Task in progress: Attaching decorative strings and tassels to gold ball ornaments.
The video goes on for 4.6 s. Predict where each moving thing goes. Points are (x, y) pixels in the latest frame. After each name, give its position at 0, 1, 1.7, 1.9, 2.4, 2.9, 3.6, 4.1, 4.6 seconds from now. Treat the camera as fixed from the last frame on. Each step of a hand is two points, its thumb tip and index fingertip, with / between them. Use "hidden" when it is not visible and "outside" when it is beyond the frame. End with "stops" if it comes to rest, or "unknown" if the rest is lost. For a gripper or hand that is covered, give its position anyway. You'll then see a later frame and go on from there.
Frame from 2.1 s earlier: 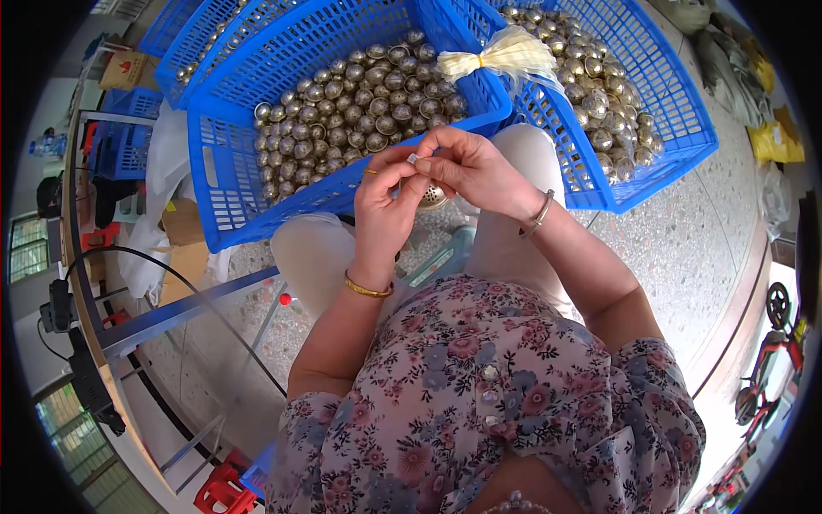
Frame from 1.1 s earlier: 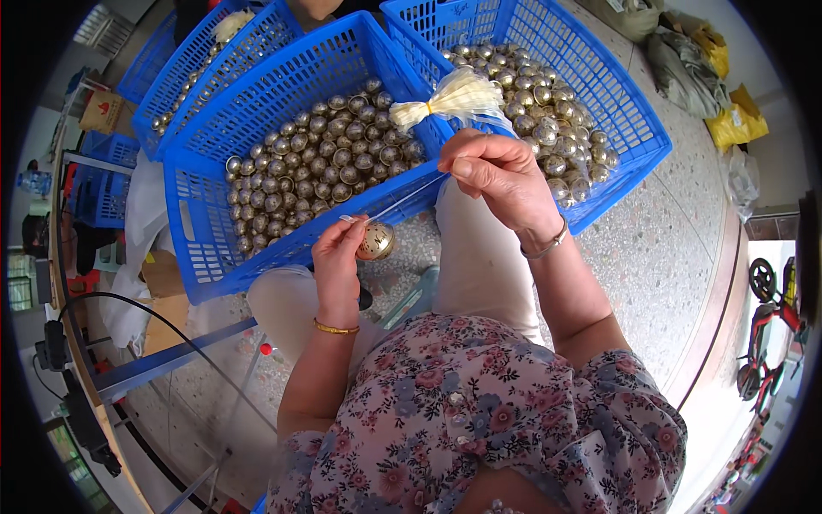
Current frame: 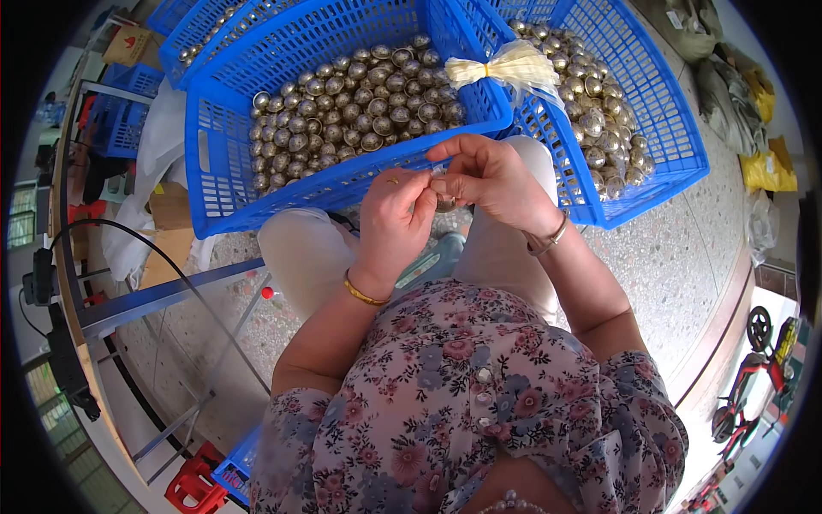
gold perforated ball ornament: (444, 200) (438, 219) (433, 224) (440, 221) (436, 145) (460, 188) (454, 197) stops
sheer cream ribbon string: (435, 171) (441, 168) (452, 176) (452, 178) (452, 182) (453, 186) (446, 172) (443, 163) (447, 155)
left hand: (430, 188)/(432, 175) (448, 183)/(445, 175) (445, 193)/(448, 190) (414, 170)/(439, 180) (411, 155)/(419, 146) (453, 187)/(451, 176) (436, 167)/(433, 162) (435, 167)/(438, 158) (439, 166)/(439, 157)
right hand: (438, 184)/(432, 160) (454, 167)/(454, 161) (465, 167)/(468, 163) (442, 196)/(445, 189) (449, 183)/(457, 176) (459, 201)/(471, 175) (449, 191)/(447, 159) (456, 168)/(454, 170) (456, 164)/(452, 166)

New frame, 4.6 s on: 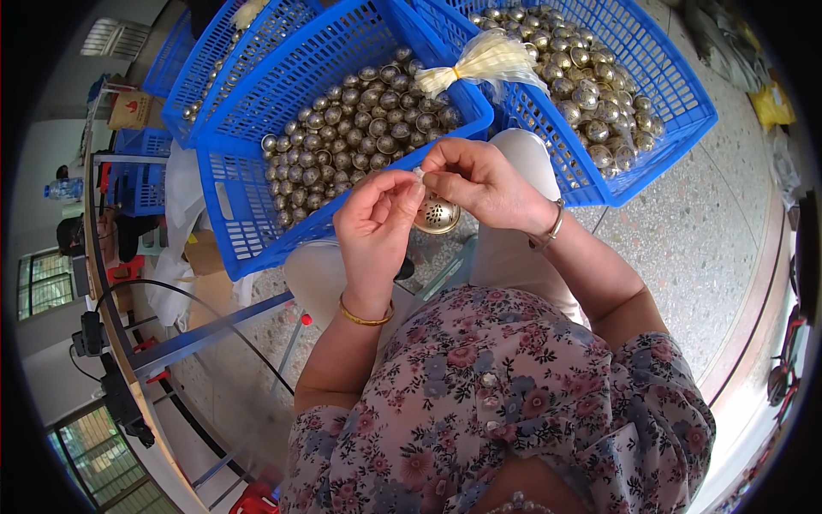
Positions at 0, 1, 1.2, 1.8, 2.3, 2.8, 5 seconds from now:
gold perforated ball ornament: (435, 212) (454, 184) (458, 196) (479, 198) (534, 151) (578, 113) hidden
sheer cream ribbon string: (419, 173) (421, 177) (432, 179) (436, 187) (451, 203) (546, 90) hidden
left hand: (413, 186)/(412, 177) (430, 191)/(413, 154) (435, 193)/(425, 170) (424, 198)/(420, 194) (440, 219)/(439, 216) (442, 219)/(443, 214) (460, 82)/(468, 69)
right hand: (429, 180)/(427, 182) (451, 171)/(448, 170) (447, 178)/(447, 178) (461, 181)/(457, 174) (471, 194)/(472, 189) (574, 90)/(570, 92) (640, 69)/(633, 66)

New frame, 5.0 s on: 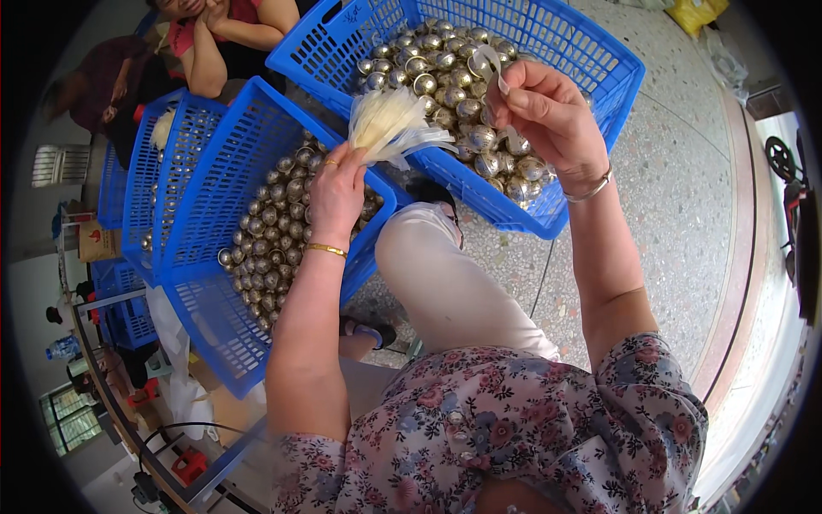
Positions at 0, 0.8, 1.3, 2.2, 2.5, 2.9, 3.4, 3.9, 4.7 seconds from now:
sheer cream ribbon string: (496, 71) (361, 298) (355, 304) (353, 295) (351, 293) (344, 291) (349, 290) (337, 291) hidden
left hand: (357, 165)/(360, 149) (347, 298)/(357, 288) (343, 303)/(353, 289) (345, 300)/(343, 289) (350, 298)/(348, 294) (337, 301)/(348, 294) (335, 289)/(341, 283) (332, 295)/(328, 294) (335, 289)/(330, 276)
right hand: (525, 96)/(516, 94) (359, 288)/(349, 279) (354, 299)/(342, 296) (363, 300)/(359, 293) (363, 297)/(358, 294) (376, 292)/(351, 294) (361, 301)/(352, 285) (349, 290)/(346, 289) (356, 293)/(348, 289)

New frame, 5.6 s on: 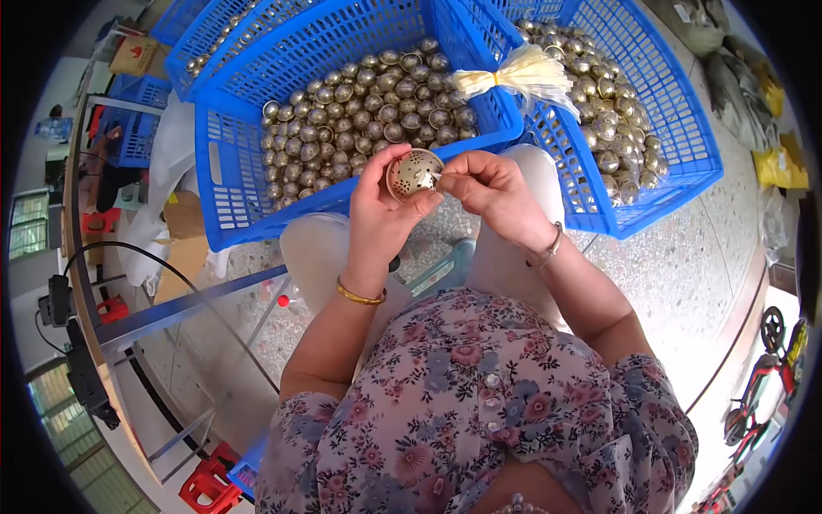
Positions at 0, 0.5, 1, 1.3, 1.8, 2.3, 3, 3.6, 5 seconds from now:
sheer cream ribbon string: (438, 184) (445, 205) (439, 198) (440, 203) (438, 203) (436, 202) (443, 184) (472, 179) (465, 203)
gold perforated ball ornament: (415, 175) (420, 191) (420, 189) (424, 183) (427, 183) (431, 193) (453, 220) (435, 210) hidden
left hand: (437, 194)/(410, 148) (448, 213)/(418, 166) (433, 208)/(425, 169) (438, 211)/(446, 189) (438, 204)/(439, 199) (423, 190)/(425, 191) (450, 202)/(451, 196) (417, 190)/(419, 189) (478, 202)/(477, 190)
right hand: (445, 180)/(442, 184) (452, 202)/(448, 205) (445, 203)/(438, 205) (445, 204)/(441, 208) (445, 204)/(438, 208) (441, 213)/(447, 209) (452, 185)/(450, 187) (562, 181)/(538, 155) (471, 191)/(472, 190)

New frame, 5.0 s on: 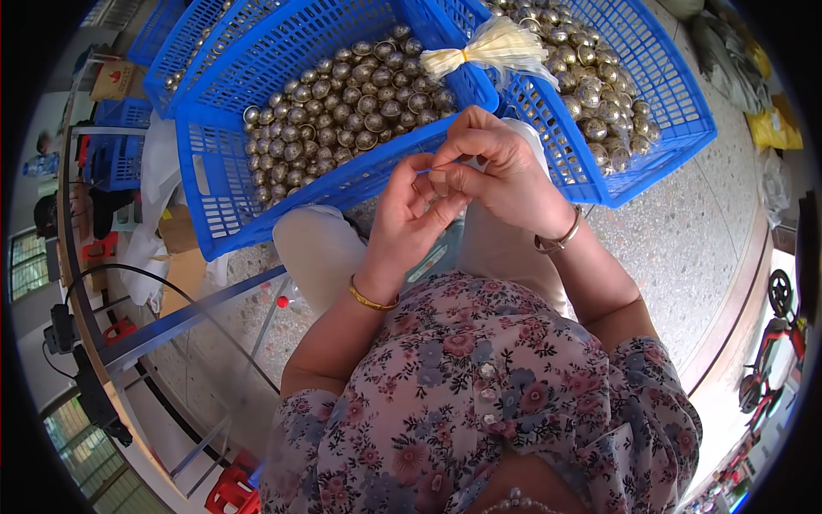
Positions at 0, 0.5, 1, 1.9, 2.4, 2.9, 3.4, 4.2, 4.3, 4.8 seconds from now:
sheer cream ribbon string: (437, 182) (438, 166) (439, 172) (445, 186) (449, 196) (438, 174) (421, 160) (427, 154) (426, 155) (432, 158)
gold perforated ball ornament: hidden (424, 210) (427, 212) (433, 156) (467, 212) (448, 184) (440, 177) (438, 183) (437, 182) (462, 171)
left hand: (450, 180)/(449, 168) (429, 177)/(428, 176) (427, 179)/(433, 181) (403, 160)/(424, 151) (445, 195)/(442, 175) (424, 166)/(422, 165) (412, 162)/(419, 158) (425, 169)/(421, 160) (423, 166)/(420, 161) (411, 158)/(410, 156)
right hand: (442, 170)/(442, 168) (454, 153)/(444, 158) (457, 166)/(458, 164) (449, 178)/(452, 172) (451, 205)/(462, 162) (439, 182)/(448, 145) (437, 167)/(439, 168) (442, 157)/(440, 168) (438, 162)/(436, 167) (458, 160)/(454, 161)

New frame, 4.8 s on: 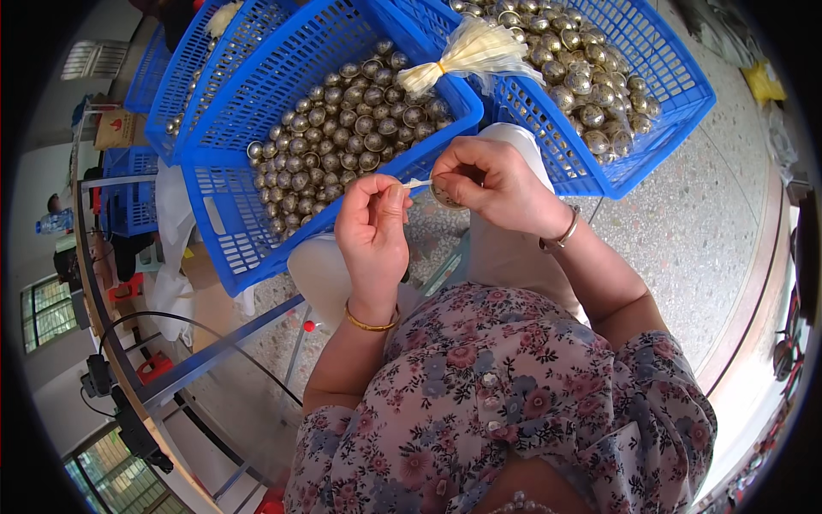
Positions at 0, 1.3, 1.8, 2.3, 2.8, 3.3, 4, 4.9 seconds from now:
sheer cream ribbon string: (417, 184) (437, 194) (495, 241) hidden hidden hidden hidden hidden
gold perforated ball ornament: (450, 191) hidden hidden (602, 62) hidden hidden hidden hidden
sheer cream ribbon string: hidden hidden hidden hidden hidden hidden (599, 65) (445, 189)
left hand: (397, 187)/(396, 185) (426, 206)/(419, 198) (472, 249)/(472, 247) (425, 216)/(426, 217) (423, 157)/(421, 155) (446, 79)/(447, 51) (437, 77)/(443, 54) (418, 190)/(449, 167)
right hand: (443, 181)/(440, 183) (464, 195)/(465, 187) (532, 231)/(532, 225) (606, 41)/(600, 35) (538, 83)/(531, 73) (510, 76)/(513, 75) (624, 55)/(604, 38) (462, 178)/(407, 138)

